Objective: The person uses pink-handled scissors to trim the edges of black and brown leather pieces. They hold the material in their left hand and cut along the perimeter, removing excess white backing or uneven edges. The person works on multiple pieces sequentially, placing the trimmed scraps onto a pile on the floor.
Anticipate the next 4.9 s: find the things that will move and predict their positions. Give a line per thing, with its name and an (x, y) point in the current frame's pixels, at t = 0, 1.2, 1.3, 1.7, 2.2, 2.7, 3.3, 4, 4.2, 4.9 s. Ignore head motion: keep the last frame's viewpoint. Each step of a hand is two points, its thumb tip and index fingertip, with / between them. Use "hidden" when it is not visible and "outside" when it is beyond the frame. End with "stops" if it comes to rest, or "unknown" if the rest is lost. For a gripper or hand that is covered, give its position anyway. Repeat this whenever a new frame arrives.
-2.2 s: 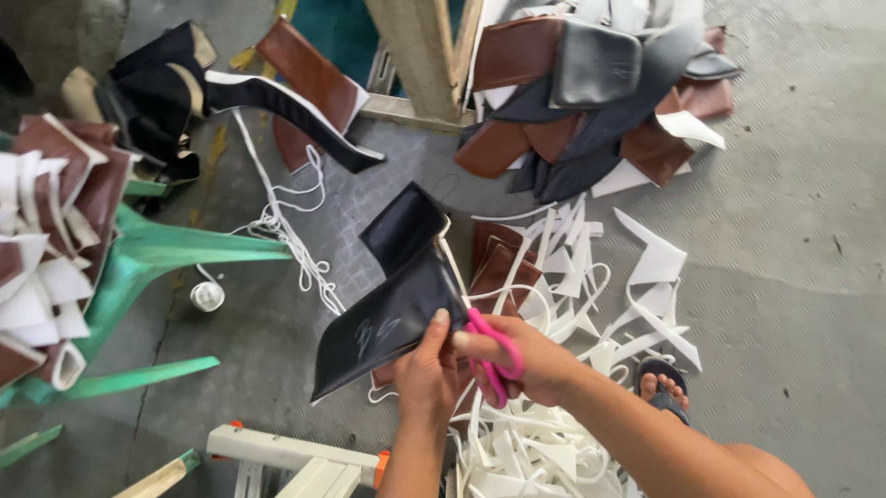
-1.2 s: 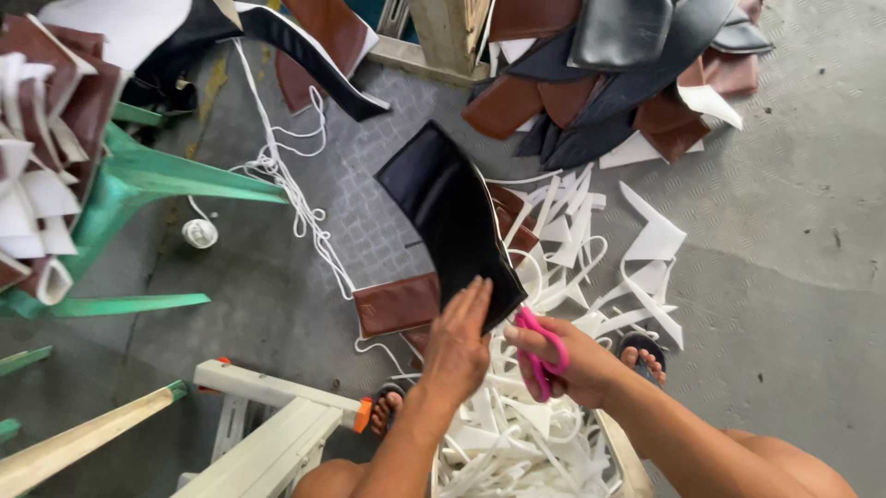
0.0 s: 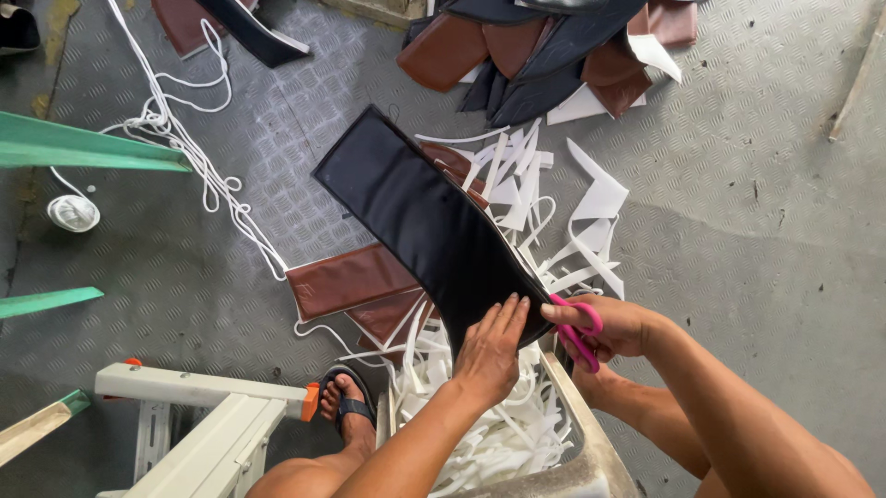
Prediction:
pink-handled scissors: (570, 321) (527, 357) (523, 358) (559, 391) (565, 400) (490, 340) (475, 334) (472, 356) (472, 340) (493, 332)
black leather piece with white backing: (432, 235) (423, 217) (421, 217) (425, 239) (403, 290) (378, 235) (349, 223) (358, 225) stops
left hand: (506, 349)/(523, 296) (495, 322)/(489, 267) (494, 316)/(485, 264) (425, 252)/(429, 224) (448, 249)/(442, 220) (444, 302)/(431, 271) (450, 312)/(436, 275) (451, 309)/(441, 270) (456, 311)/(442, 273) (446, 302)/(432, 268)
right hand: (545, 305)/(557, 337) (504, 344)/(508, 368) (502, 344)/(504, 368) (539, 407)/(544, 403) (559, 413)/(548, 408) (479, 330)/(482, 349) (464, 324)/(462, 338) (465, 344)/(463, 363) (462, 327)/(465, 350) (493, 323)/(477, 336)

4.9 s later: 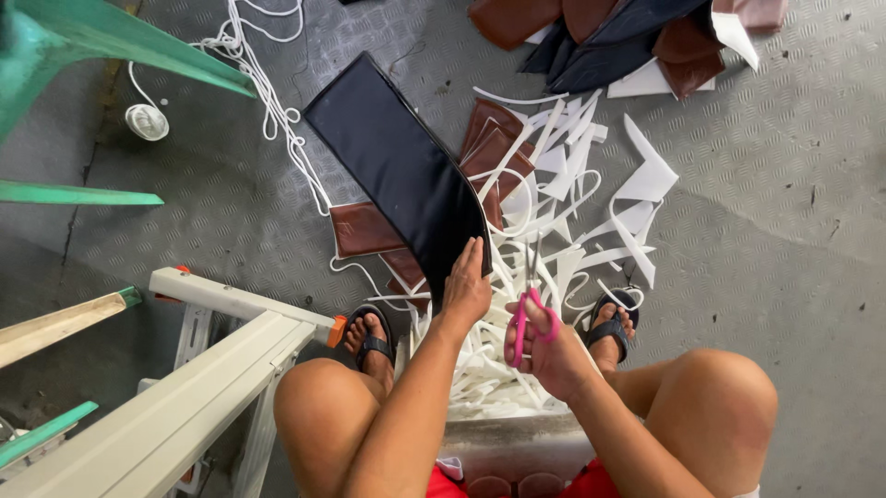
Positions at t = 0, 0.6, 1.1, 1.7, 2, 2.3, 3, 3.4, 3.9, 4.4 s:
pink-handled scissors: (532, 307) (518, 325) (508, 319) (503, 297) (499, 295) (506, 298) (512, 298) (512, 290) (509, 278) (510, 265)
left hand: (484, 273)/(477, 236) (481, 281)/(474, 242) (475, 279)/(479, 245) (483, 282)/(479, 240) (483, 278)/(479, 243) (486, 281)/(483, 244) (487, 281)/(486, 243) (480, 279)/(489, 249) stops
right hand: (533, 298)/(514, 309) (510, 308)/(497, 328) (501, 303)/(490, 321) (491, 290)/(488, 302) (486, 283)/(489, 303) (490, 288)/(492, 305) (496, 287)/(499, 308) (496, 282)/(497, 296) (493, 270)/(496, 285) (492, 257)/(494, 272)

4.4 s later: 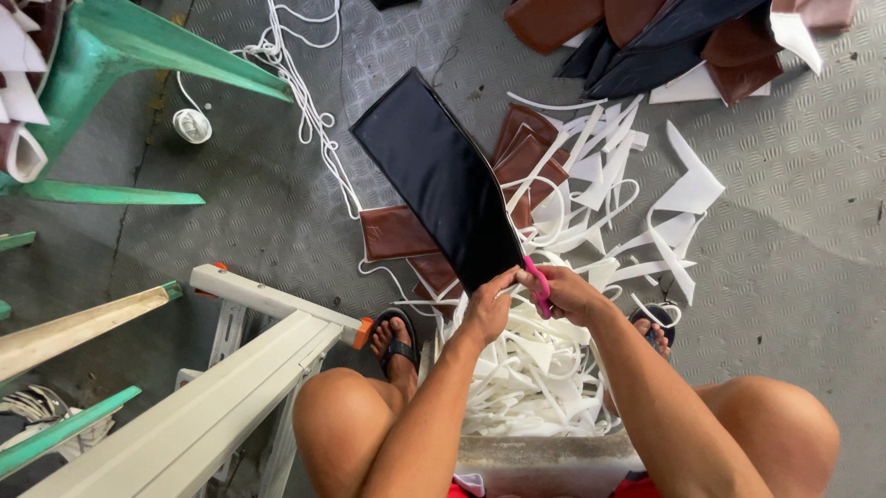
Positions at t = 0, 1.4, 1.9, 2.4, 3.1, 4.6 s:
pink-handled scissors: (536, 279) (650, 305) (835, 334) (745, 213) (702, 171) (468, 329)
black leather piece with white backing: (440, 180) (576, 64) (779, 31) stops
curved brown leather piece: (401, 232) (401, 232) (426, 245) (422, 211) (518, 440) (184, 206)
left hand: (504, 294)/(518, 268) outside (472, 255)/(457, 215) (444, 172)/(391, 144) (406, 139)/(439, 108) (333, 208)/(290, 159)
right hand: (518, 271)/(520, 285) (652, 277)/(635, 283) (809, 330)/(768, 304) (718, 236)/(688, 217) (642, 210)/(650, 157) (452, 400)/(441, 343)

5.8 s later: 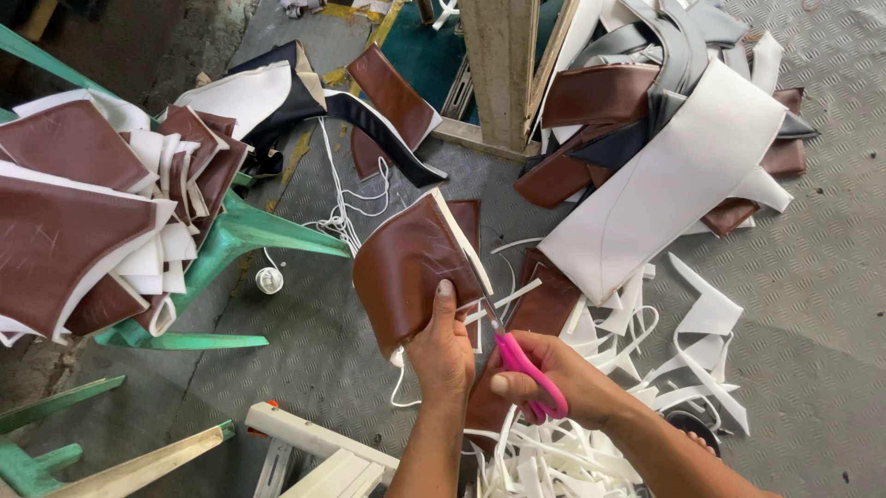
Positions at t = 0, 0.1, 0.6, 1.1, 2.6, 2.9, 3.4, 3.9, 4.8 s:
pink-handled scissors: (512, 351) (515, 342) (528, 333) (535, 323) (536, 344) (534, 366) (537, 366) (538, 371) (548, 360)
curved brown leather piece: (415, 270) (430, 270) (453, 278) (465, 283) (417, 290) (399, 292) (416, 304) (417, 308) (439, 310)
left hand: (445, 288)/(417, 269) (453, 292)/(428, 269) (477, 303)/(466, 284) (486, 312)/(481, 294) (415, 325)/(409, 289) (394, 333)/(391, 290) (407, 344)/(407, 301) (410, 349)/(407, 303) (437, 355)/(444, 324)
right hand: (494, 381)/(497, 375) (499, 373)/(496, 366) (508, 353)/(504, 347) (516, 343)/(508, 331) (536, 378)/(518, 363) (560, 405)/(521, 394) (550, 403)/(528, 391) (541, 402)/(537, 393) (555, 394)/(536, 382)

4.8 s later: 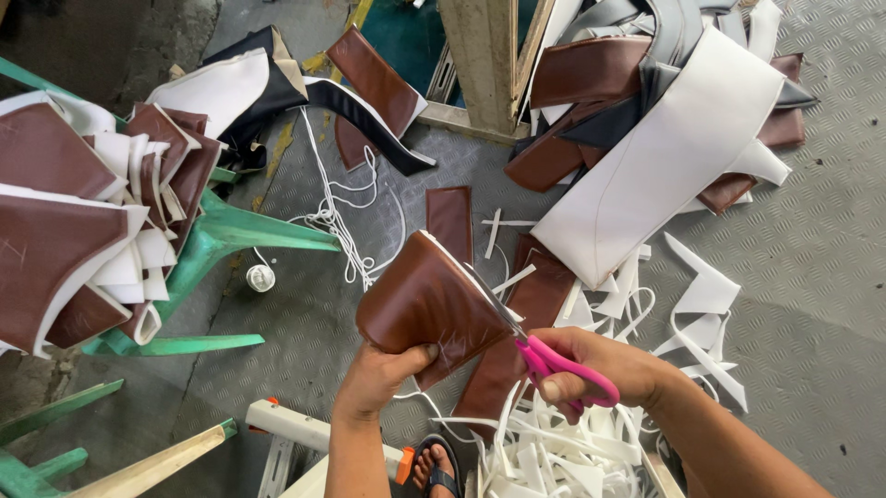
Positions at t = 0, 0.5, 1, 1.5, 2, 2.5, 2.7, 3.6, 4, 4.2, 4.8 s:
pink-handled scissors: (540, 353) (542, 348) (563, 388) (551, 358) (550, 346) stops
curved brown leather piece: (429, 304) (440, 310) (427, 292) (392, 269) (406, 277) (429, 288) (426, 283) (443, 291) (439, 284) (436, 281) (453, 290)
left hand: (429, 350)/(435, 318) (437, 353)/(443, 326) (363, 294)/(395, 269) (382, 299)/(369, 269) (387, 302)/(372, 273) (413, 301)/(407, 276) (414, 300)/(408, 277) (414, 300)/(415, 276) (425, 306)/(424, 283) (429, 309)/(428, 286) (429, 314)/(432, 285)
right hand: (546, 389)/(529, 376) (541, 383)/(529, 370) (593, 440)/(561, 415) (553, 396)/(508, 364) (544, 387)/(545, 368) (548, 384)/(526, 362) (542, 384)/(535, 366) (550, 388)/(503, 354) (545, 383)/(513, 357) (542, 387)/(524, 364) (535, 382)/(528, 359)

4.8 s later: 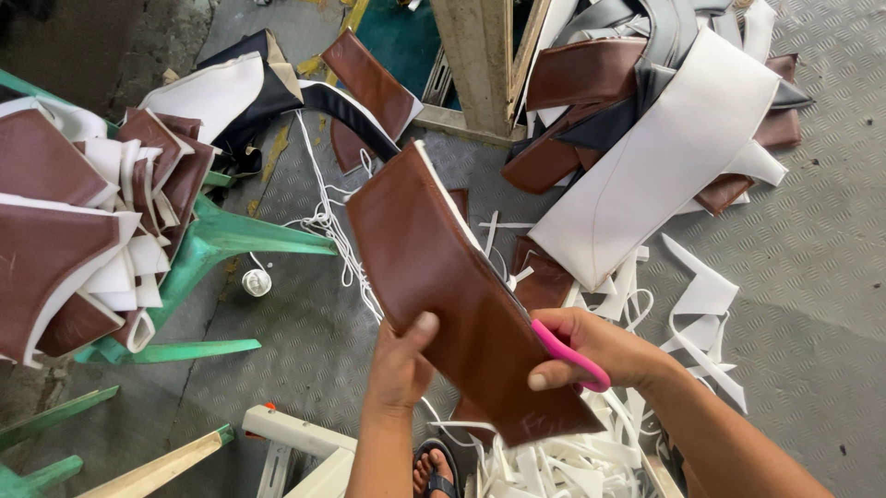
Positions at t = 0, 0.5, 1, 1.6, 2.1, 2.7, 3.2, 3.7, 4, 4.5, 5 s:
pink-handled scissors: (550, 340) (548, 345) (546, 342) (548, 326) (551, 316) (554, 306) (533, 358) (530, 335) (530, 335) (528, 326) (556, 348)
curved brown leather piece: (450, 290) (453, 301) (452, 300) (466, 302) (476, 308) (482, 317) (451, 340) (465, 326) (467, 331) (462, 334) (438, 338)
left hand: (426, 315)/(429, 285) (433, 309)/(432, 283) (442, 310)/(441, 286) (465, 327)/(468, 304) (475, 340)/(479, 316) (475, 344)/(480, 316) (423, 303)/(425, 276) (435, 308)/(421, 265) (435, 307)/(421, 265) (441, 315)/(432, 273) (423, 329)/(431, 319)
right hand: (534, 383)/(526, 359) (538, 380)/(492, 340) (525, 378)/(505, 352) (538, 363)/(511, 334) (542, 350)/(519, 324) (544, 338)/(508, 301) (535, 396)/(487, 361) (517, 371)/(480, 320) (514, 369)/(485, 330) (514, 368)/(485, 324) (559, 400)/(542, 368)

